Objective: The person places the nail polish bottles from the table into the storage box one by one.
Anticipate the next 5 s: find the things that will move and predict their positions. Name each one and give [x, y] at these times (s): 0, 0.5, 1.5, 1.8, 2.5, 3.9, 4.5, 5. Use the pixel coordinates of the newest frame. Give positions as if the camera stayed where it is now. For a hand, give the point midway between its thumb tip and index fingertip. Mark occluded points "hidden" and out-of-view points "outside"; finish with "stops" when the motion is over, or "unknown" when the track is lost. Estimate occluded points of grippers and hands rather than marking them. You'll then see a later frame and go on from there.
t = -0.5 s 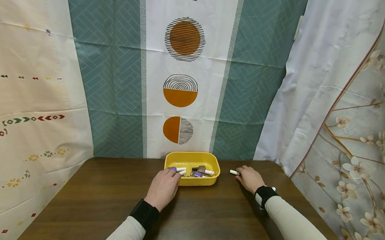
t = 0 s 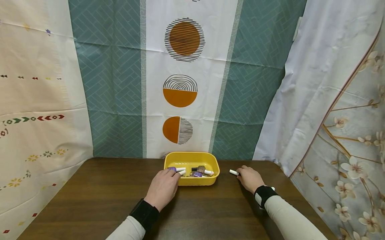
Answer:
green nail polish bottle with white cap: [236, 173] [234, 173] [226, 166] [224, 163] [212, 161] [202, 168] stops
right hand: [236, 177] [234, 176] [225, 170] [223, 166] [210, 164] [201, 172] stops

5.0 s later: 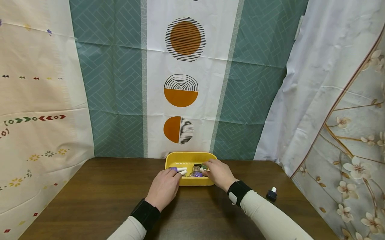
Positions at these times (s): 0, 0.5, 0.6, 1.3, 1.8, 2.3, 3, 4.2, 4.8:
right hand: [201, 170] [201, 170] [201, 170] [207, 165] [214, 167] [227, 170] [246, 176] [259, 186] [262, 190]

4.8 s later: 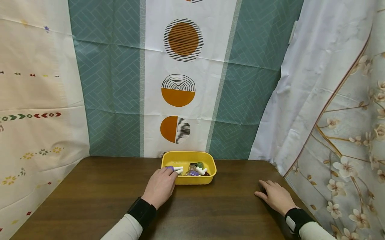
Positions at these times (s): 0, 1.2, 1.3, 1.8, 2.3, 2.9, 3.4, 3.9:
dark navy nail polish bottle with white cap: hidden [255, 185] [253, 184] [237, 176] [224, 168] [209, 164] [204, 165] [203, 167]
right hand: [256, 189] [247, 185] [244, 183] [229, 175] [216, 168] [201, 164] [196, 166] [195, 168]

